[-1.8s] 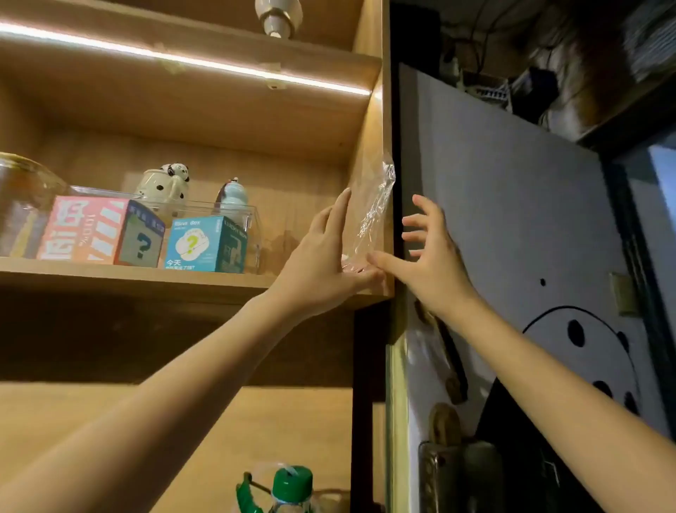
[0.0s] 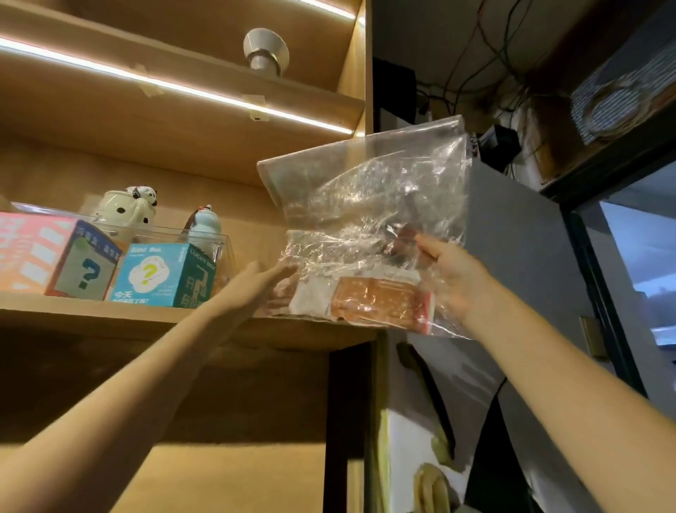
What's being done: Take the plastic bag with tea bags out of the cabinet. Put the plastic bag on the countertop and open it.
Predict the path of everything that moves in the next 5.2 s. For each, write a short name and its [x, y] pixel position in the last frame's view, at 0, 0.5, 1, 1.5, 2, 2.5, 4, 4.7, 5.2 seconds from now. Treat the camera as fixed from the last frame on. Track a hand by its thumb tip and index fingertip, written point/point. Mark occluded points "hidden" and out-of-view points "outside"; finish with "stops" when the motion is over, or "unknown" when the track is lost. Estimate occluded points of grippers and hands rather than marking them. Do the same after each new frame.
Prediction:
clear plastic bag for brown tea bags: [370, 233] [359, 247] [368, 370] hidden hidden hidden hidden hidden hidden
clear plastic bag for red tea bags: hidden [376, 194] [361, 321] outside hidden hidden hidden hidden hidden
bunch of brown and white tea bags: [359, 301] [366, 297] [363, 460] hidden hidden hidden hidden hidden hidden
bunch of red tea bags: [425, 314] [336, 264] [308, 412] hidden hidden hidden hidden hidden hidden
left hand: [298, 268]/[286, 279] [317, 251]/[308, 260] [275, 359]/[285, 377] unknown
right hand: [407, 237]/[392, 239] [408, 206]/[381, 225] [432, 318]/[402, 329] outside unknown

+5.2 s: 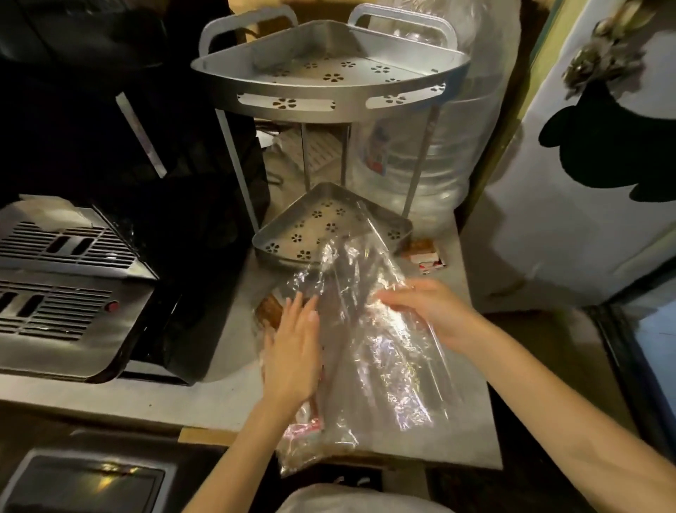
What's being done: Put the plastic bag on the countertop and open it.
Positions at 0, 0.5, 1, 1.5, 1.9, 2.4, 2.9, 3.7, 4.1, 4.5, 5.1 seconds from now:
clear plastic bag for brown tea bags: [354, 344] [382, 368] [375, 363] [381, 362] [382, 362] [380, 360] [382, 359] [372, 362] [367, 365] [376, 365] [386, 371]
clear plastic bag for red tea bags: [343, 354] [367, 373] [358, 371] [350, 371] stops
bunch of brown and white tea bags: [275, 323] [307, 353] [307, 345] [307, 335] stops
bunch of red tea bags: [302, 415] [292, 374] [285, 351] stops
left hand: [311, 314]/[310, 286] [386, 347]/[372, 310] [386, 346]/[373, 307] [397, 306]/[384, 273] [394, 303]/[380, 274] [392, 300]/[380, 271] [397, 301]/[384, 272] [411, 351]/[408, 338] [407, 377]/[403, 340] stops
right hand: [375, 295]/[377, 301] [431, 343]/[432, 353] [427, 350]/[430, 352] [409, 290]/[400, 265] [396, 275]/[389, 261] [392, 277]/[391, 275] [445, 267]/[443, 265] [407, 316]/[427, 278] [408, 342]/[411, 347] [459, 335]/[453, 343] [513, 353]/[528, 335]

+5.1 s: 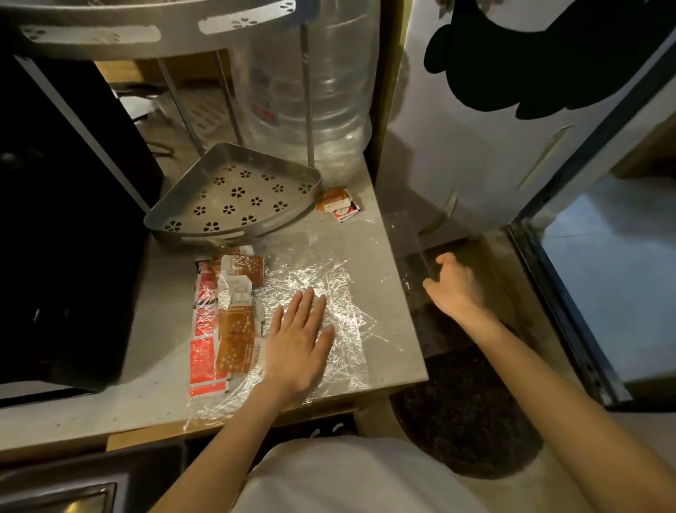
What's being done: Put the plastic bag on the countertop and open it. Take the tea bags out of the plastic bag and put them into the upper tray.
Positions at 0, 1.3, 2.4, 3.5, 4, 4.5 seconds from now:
clear plastic bag for brown tea bags: [315, 323] [288, 330] [296, 312] outside hidden outside
bunch of brown and white tea bags: [238, 310] [249, 308] [287, 250] hidden hidden outside
left hand: [330, 323]/[321, 290] [243, 346]/[217, 328] [261, 252]/[267, 258] unknown
right hand: [427, 277]/[439, 258] [253, 310]/[226, 264] [308, 252]/[292, 226] unknown

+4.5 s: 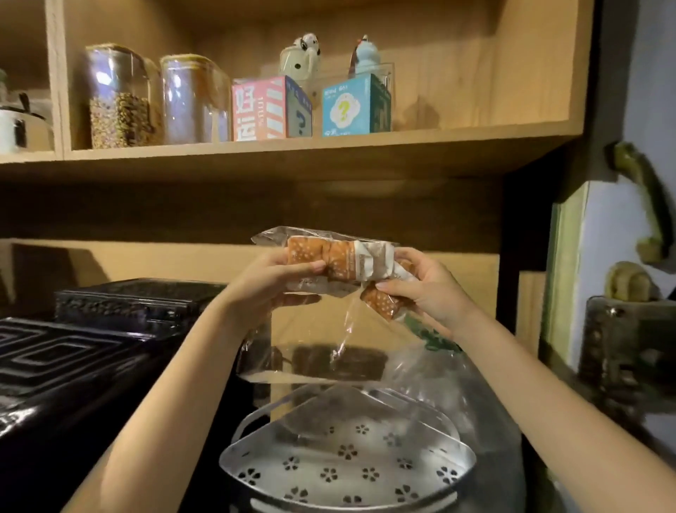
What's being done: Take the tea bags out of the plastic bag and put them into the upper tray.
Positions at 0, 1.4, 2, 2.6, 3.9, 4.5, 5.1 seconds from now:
clear plastic bag for brown tea bags: [343, 328] [348, 392] [350, 341] [360, 375] [357, 279] [404, 266] [454, 456]
bunch of brown and white tea bags: [349, 268] [359, 421] [361, 390] [371, 412] [360, 472] stops
left hand: [327, 267]/[333, 262] [310, 379]/[315, 374] [309, 328]/[314, 325] [304, 382]/[308, 377] [287, 276]/[287, 269] [310, 275]/[320, 267] [355, 463]/[367, 404]
right hand: [373, 287]/[377, 255] [405, 345]/[402, 335] [415, 351]/[407, 351] [417, 353]/[410, 351] [425, 314]/[417, 309] [503, 286]/[495, 279] [583, 419]/[570, 416]

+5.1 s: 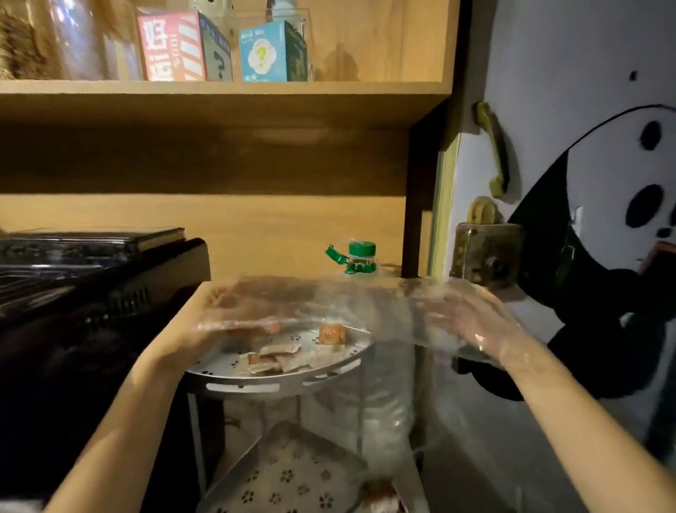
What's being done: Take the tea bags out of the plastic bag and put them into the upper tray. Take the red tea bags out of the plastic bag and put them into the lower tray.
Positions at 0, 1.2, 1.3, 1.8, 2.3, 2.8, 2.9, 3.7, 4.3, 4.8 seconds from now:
clear plastic bag for brown tea bags: [349, 317] outside outside outside outside outside outside outside outside outside
left hand: [279, 316]/[289, 290] outside outside outside outside outside outside outside outside outside
right hand: [432, 292]/[422, 289] [319, 495]/[320, 458] outside/[314, 484] outside outside outside outside outside outside [325, 503]/[324, 501]

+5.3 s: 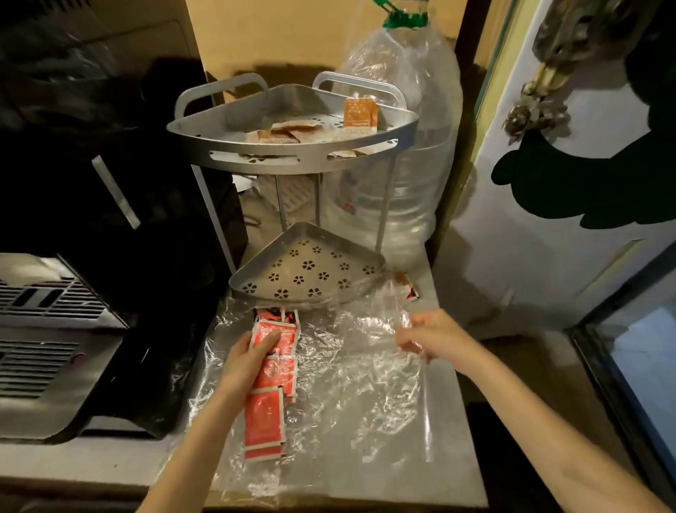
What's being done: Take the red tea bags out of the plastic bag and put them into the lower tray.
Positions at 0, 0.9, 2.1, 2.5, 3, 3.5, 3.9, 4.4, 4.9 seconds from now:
clear plastic bag for red tea bags: [338, 381] [341, 399] [339, 400] [361, 400] [354, 401] [356, 400] [351, 395] [352, 402] [346, 398]
bunch of red tea bags: [271, 381] [278, 383] [278, 383] [278, 383] [278, 383] [288, 379] [288, 374] [305, 365] [326, 332]
left hand: [279, 333]/[276, 335] [335, 336]/[329, 311] [399, 382]/[393, 341] [466, 442]/[466, 391] [418, 395]/[416, 367] [283, 408]/[241, 400] [283, 415]/[259, 410] [290, 411]/[283, 385] [286, 330]/[314, 337]
right hand: [395, 343]/[402, 345] [352, 317]/[353, 286] [423, 300]/[411, 299] [453, 298]/[446, 283] [404, 329]/[399, 294] [292, 363]/[290, 318] [293, 374]/[299, 329] [326, 365]/[322, 345] [350, 331]/[350, 323]

